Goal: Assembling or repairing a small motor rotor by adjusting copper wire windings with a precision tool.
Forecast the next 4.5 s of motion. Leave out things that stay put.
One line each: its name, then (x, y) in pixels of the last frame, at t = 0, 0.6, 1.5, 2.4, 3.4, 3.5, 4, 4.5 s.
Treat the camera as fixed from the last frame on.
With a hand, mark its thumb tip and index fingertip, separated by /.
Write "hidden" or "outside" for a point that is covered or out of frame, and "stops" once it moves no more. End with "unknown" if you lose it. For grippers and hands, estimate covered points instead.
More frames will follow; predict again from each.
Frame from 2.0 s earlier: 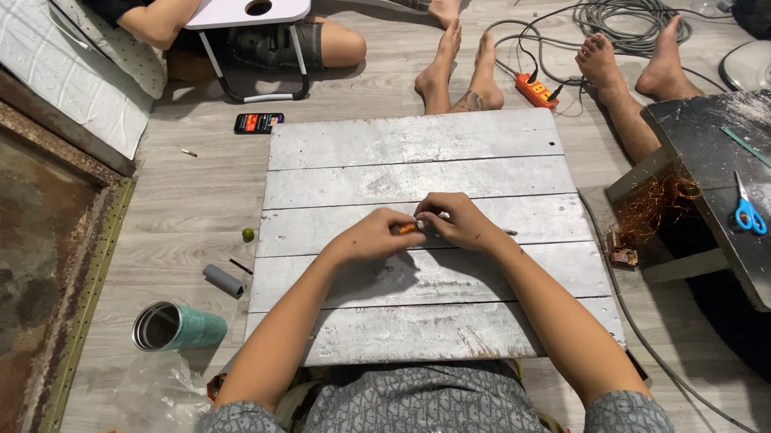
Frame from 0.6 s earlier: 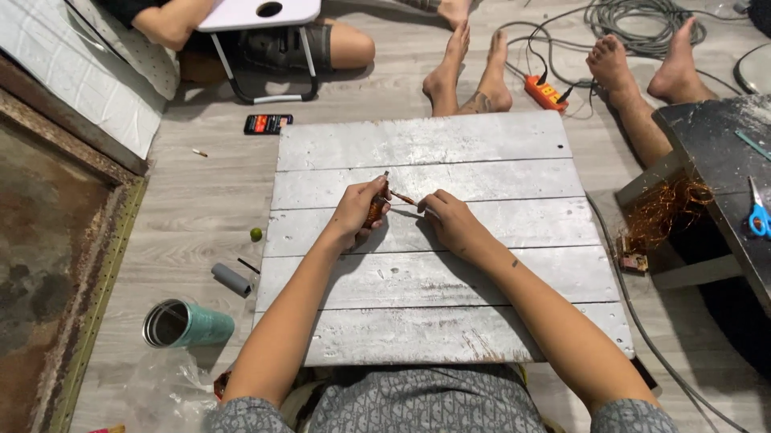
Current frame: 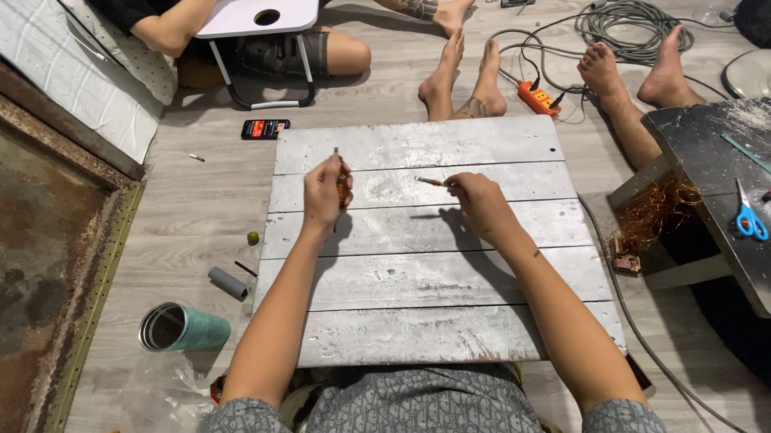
copper-wound motor rotor: (342, 189) (341, 188) (397, 210) (407, 228) (407, 245) (401, 236) (392, 223) (365, 205)
thin metal rod wrapped with copper wire: (455, 186) (477, 176) (488, 226) (488, 226) (488, 226) (488, 226) (488, 226) (448, 213)
left hand: (336, 154)/(349, 175) (333, 152)/(350, 174) (419, 206)/(406, 226) (425, 232)/(410, 244) (426, 254)/(400, 273) (423, 239)/(397, 261) (405, 203)/(398, 228) (369, 166)/(378, 191)
right hand: (454, 188)/(447, 181) (478, 176)/(474, 171) (422, 218)/(418, 206) (427, 226)/(426, 226) (424, 233)/(422, 233) (421, 234)/(423, 231) (416, 224)/(407, 206) (429, 212)/(421, 197)

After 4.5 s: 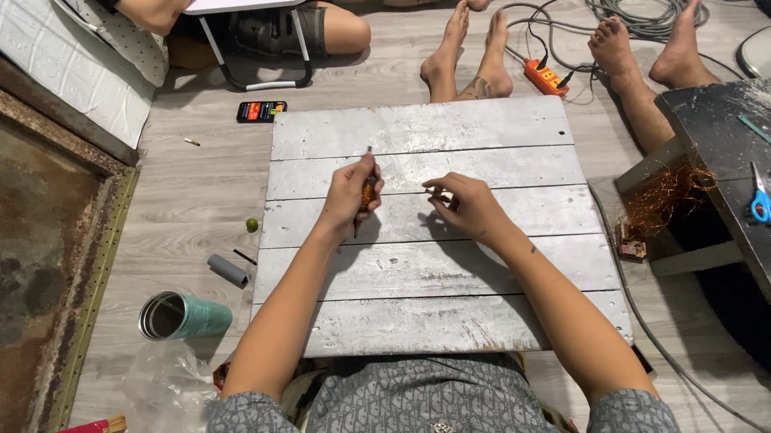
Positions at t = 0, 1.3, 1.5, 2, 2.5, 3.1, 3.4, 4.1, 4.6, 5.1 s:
copper-wound motor rotor: (366, 192) (293, 162) (298, 161) (328, 171) (384, 199) (410, 233) (396, 209) (395, 211) (413, 230) (407, 216)
thin metal rod wrapped with copper wire: (453, 201) (498, 157) (500, 151) (489, 172) (488, 187) stops
left hand: (371, 152)/(379, 177) (276, 125)/(294, 146) (283, 125)/(300, 148) (328, 142)/(337, 167) (409, 199)/(391, 222) (423, 247)/(407, 249) (411, 221)/(400, 226) (404, 224)/(398, 230) (427, 243)/(410, 248) (422, 222)/(410, 227)
right hand: (433, 199)/(425, 184) (489, 151)/(489, 155) (500, 141)/(496, 150) (491, 169)/(504, 172) (405, 213)/(401, 214) (423, 213)/(423, 214) (418, 215)/(414, 214) (423, 213)/(412, 208) (425, 217)/(425, 214) (427, 217)/(427, 213)

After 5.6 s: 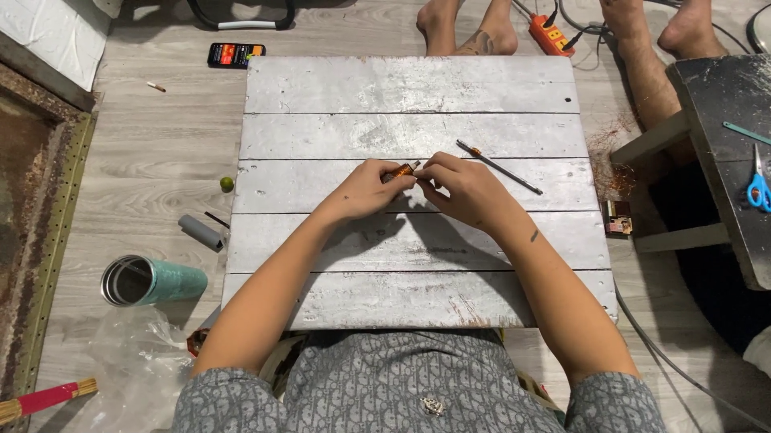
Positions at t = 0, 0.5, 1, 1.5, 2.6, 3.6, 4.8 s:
copper-wound motor rotor: (399, 173) (390, 192) (407, 203) (406, 192) (402, 175) (394, 193) (422, 212)
thin metal rod wrapped with copper wire: (499, 167) (499, 167) (499, 167) (499, 167) (499, 167) (499, 167) (451, 178)
left hand: (421, 179)/(403, 197) (409, 163)/(407, 189) (424, 212)/(405, 226) (429, 196)/(413, 193) (416, 183)/(406, 187) (407, 165)/(412, 198) (424, 213)/(415, 235)

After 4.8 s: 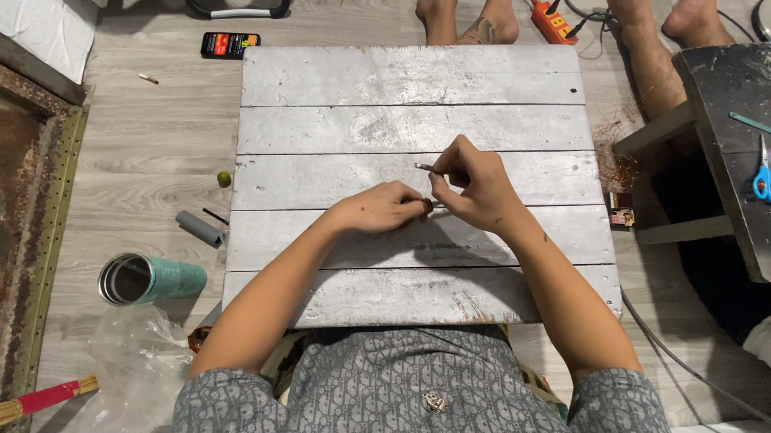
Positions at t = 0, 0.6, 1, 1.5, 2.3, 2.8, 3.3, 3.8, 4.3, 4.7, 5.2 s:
copper-wound motor rotor: (423, 207) (387, 167) (371, 160) (386, 201) (394, 167) (367, 161) (318, 131) (275, 120) (252, 116) (260, 115) (368, 158)
thin metal rod wrapped with copper wire: (455, 173) (450, 177) (443, 174) (441, 176) (428, 189) (434, 172) (459, 146) (486, 140) (539, 120) (544, 118) (546, 129)
left hand: (426, 208)/(416, 231) (391, 147)/(400, 170) (375, 130)/(389, 151) (403, 177)/(408, 207) (403, 189)/(409, 186) (390, 130)/(382, 160) (316, 85)/(329, 112) (251, 73)/(276, 96) (219, 74)/(243, 93) (235, 66)/(257, 90) (389, 124)/(384, 150)
right hand: (433, 174)/(439, 167) (427, 179)/(424, 174) (431, 175)/(429, 166) (433, 179)/(433, 180) (416, 181)/(405, 169) (432, 175)/(433, 160) (459, 150)/(463, 137) (475, 143)/(485, 132) (535, 114)/(543, 116) (543, 115)/(552, 117) (438, 155)/(439, 133)

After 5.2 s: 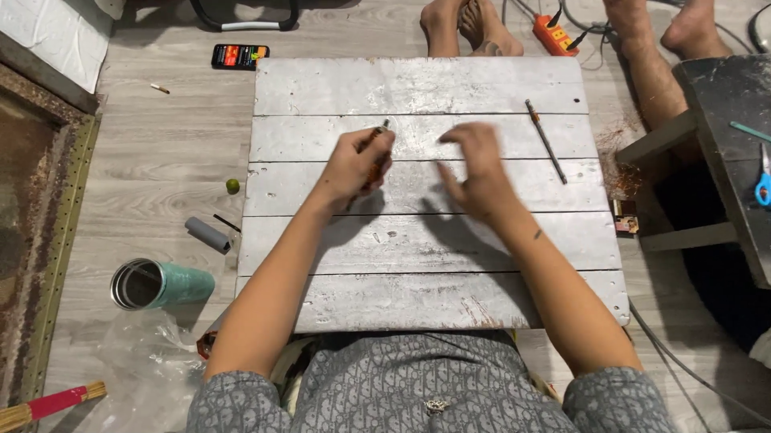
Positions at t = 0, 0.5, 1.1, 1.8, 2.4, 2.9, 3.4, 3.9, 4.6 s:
copper-wound motor rotor: (371, 165) (383, 186) (424, 216) (416, 193) (410, 190) (411, 206) (426, 219) (413, 203) (410, 190)
left hand: (391, 132)/(386, 157) (404, 145)/(400, 183) (428, 161)/(435, 229) (413, 137)/(428, 193) (405, 137)/(424, 192) (414, 150)/(424, 213) (434, 161)/(441, 227) (412, 143)/(430, 201) (400, 140)/(423, 190)
right hand: (439, 161)/(440, 140) (424, 180)/(426, 181) (435, 177)/(440, 184) (440, 183)/(445, 185) (438, 178)/(439, 181) (446, 192)/(437, 189) (438, 182)/(434, 181) (436, 188)/(440, 186) (436, 180)/(447, 185)

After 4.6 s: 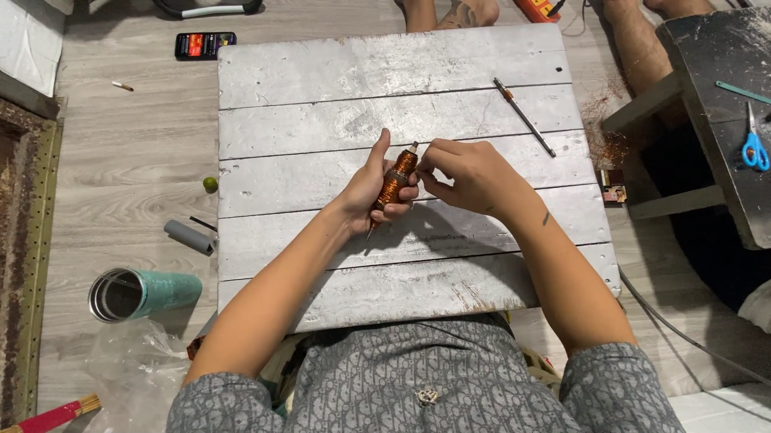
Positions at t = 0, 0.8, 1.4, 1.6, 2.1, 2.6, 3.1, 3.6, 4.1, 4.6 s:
copper-wound motor rotor: (395, 180) (404, 199) (413, 204) (408, 200) (404, 184) (401, 182) (418, 215) (404, 190) (396, 181) (373, 162)
left hand: (382, 128)/(409, 179) (401, 140)/(418, 203) (411, 141)/(429, 202) (403, 137)/(427, 193) (388, 129)/(420, 181) (384, 128)/(415, 179) (426, 156)/(433, 220) (399, 138)/(419, 186) (416, 150)/(414, 177) (385, 133)/(388, 162)
right hand: (422, 169)/(434, 174) (432, 182)/(434, 186) (435, 181)/(435, 181) (433, 179)/(435, 175) (433, 171)/(436, 168) (430, 169)/(430, 171) (432, 163)/(430, 161) (428, 168)/(428, 170) (424, 162)/(422, 161) (425, 160)/(424, 155)

